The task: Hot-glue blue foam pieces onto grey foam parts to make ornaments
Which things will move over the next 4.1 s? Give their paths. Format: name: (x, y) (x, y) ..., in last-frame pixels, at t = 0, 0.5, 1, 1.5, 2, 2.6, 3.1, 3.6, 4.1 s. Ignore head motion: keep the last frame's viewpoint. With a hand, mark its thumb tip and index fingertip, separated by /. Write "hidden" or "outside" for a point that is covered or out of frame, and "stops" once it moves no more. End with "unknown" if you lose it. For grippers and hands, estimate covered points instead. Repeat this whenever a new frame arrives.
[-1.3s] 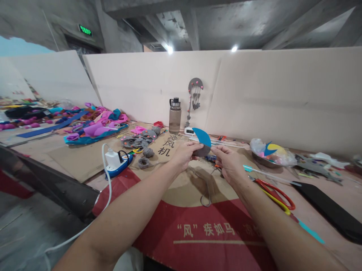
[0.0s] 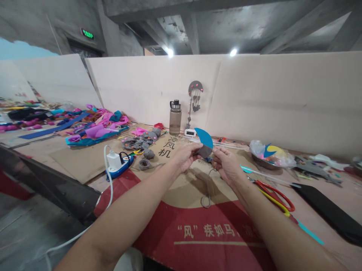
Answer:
blue foam crescent wrapped with grey yarn: (206, 142) (206, 142) (206, 143) (205, 143) (206, 143) (206, 142) (206, 144) (215, 146) (212, 143)
left hand: (203, 145)/(202, 145) (203, 145)/(201, 146) (205, 145)/(203, 148) (206, 145)/(203, 148) (206, 144)/(203, 149) (205, 143)/(203, 147) (209, 148)/(206, 150) (212, 150)/(213, 153) (207, 149)/(206, 148)

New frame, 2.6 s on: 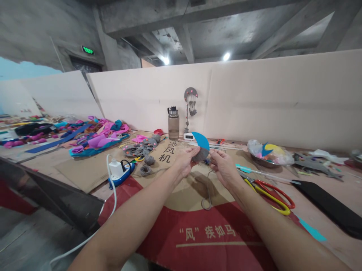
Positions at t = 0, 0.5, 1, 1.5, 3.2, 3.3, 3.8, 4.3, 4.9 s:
blue foam crescent wrapped with grey yarn: (203, 145) (202, 147) (212, 148) (209, 146) (189, 141) (189, 141) (186, 140) (187, 145) (199, 148)
blue hot glue gun: hidden hidden hidden hidden (221, 149) (221, 148) (223, 128) (196, 118) (217, 155)
left hand: (202, 146)/(200, 150) (206, 150)/(203, 153) (209, 153)/(210, 155) (204, 152)/(203, 151) (186, 142)/(185, 144) (186, 143)/(185, 145) (183, 143)/(182, 144) (187, 146)/(184, 147) (196, 151)/(195, 152)
right hand: (208, 150)/(210, 154) (208, 151)/(210, 154) (209, 151)/(209, 153) (207, 152)/(206, 153) (214, 155)/(218, 155) (213, 154)/(217, 154) (212, 131)/(217, 131) (186, 122)/(189, 121) (212, 163)/(213, 164)

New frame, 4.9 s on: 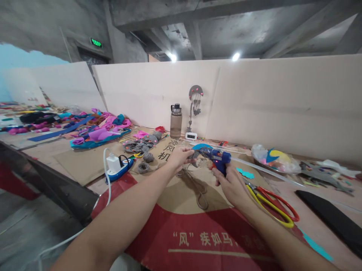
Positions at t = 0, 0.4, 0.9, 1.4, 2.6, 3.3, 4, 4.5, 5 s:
right hand: (213, 166)/(214, 166) (213, 166)/(213, 164) (212, 166)/(213, 163) (214, 166)/(215, 166) (216, 165)/(217, 165) (214, 167)/(214, 165) (213, 167)/(214, 165) (215, 165)/(216, 167) (216, 166)/(220, 174)

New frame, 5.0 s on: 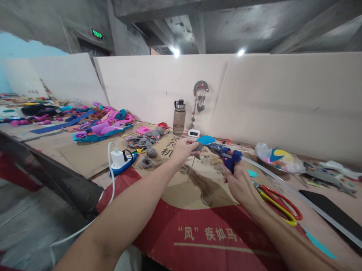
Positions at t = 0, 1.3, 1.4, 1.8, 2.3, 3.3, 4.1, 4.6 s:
blue foam crescent wrapped with grey yarn: (204, 142) (209, 140) (209, 141) (212, 142) (212, 143) (215, 145) stops
blue hot glue gun: (228, 156) (215, 166) stops
left hand: (198, 143)/(197, 144) (203, 143)/(203, 142) (204, 143)/(203, 143) (205, 144)/(205, 144) (205, 144)/(206, 143) (206, 145)/(206, 145) (208, 144)/(207, 144) (209, 145)/(209, 147)
right hand: (221, 163)/(225, 172) (206, 149)/(208, 151) (209, 149)/(208, 151) (210, 151)/(207, 149) (209, 153)/(204, 149) (218, 148)/(216, 152) (217, 148)/(219, 155) (216, 149)/(216, 154)

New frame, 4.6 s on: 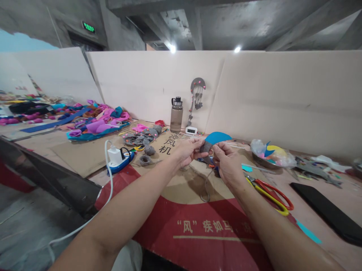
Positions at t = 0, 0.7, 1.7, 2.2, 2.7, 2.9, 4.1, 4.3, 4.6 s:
blue foam crescent wrapped with grey yarn: (213, 140) (207, 140) (209, 141) (208, 139) (192, 132) (191, 131) (184, 126) (186, 127) (187, 129)
blue hot glue gun: (210, 161) (210, 161) (210, 161) (210, 161) (210, 161) (210, 161) (209, 161) (213, 153) (221, 138)
left hand: (206, 141)/(207, 143) (213, 147)/(212, 149) (209, 145)/(205, 145) (208, 144)/(204, 145) (192, 133)/(190, 136) (190, 133)/(189, 135) (185, 128)/(184, 131) (186, 129)/(185, 132) (188, 132)/(186, 134)
right hand: (213, 145)/(213, 150) (212, 147)/(208, 148) (214, 145)/(213, 147) (214, 145)/(215, 148) (204, 153)/(201, 156) (209, 149)/(203, 152) (213, 170)/(213, 169) unknown

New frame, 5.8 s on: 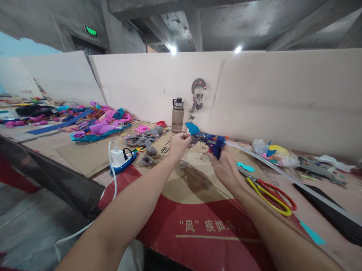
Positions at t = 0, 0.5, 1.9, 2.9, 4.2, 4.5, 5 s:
blue foam crescent wrapped with grey yarn: (193, 131) (192, 130) (189, 128) (208, 137) (208, 139) stops
blue hot glue gun: (214, 142) (216, 142) hidden (213, 160) stops
left hand: (192, 137)/(193, 138) (193, 135)/(192, 137) (189, 132)/(188, 133) (207, 142)/(207, 143) (208, 143)/(206, 145) (206, 144)/(205, 144) (205, 144)/(204, 143)

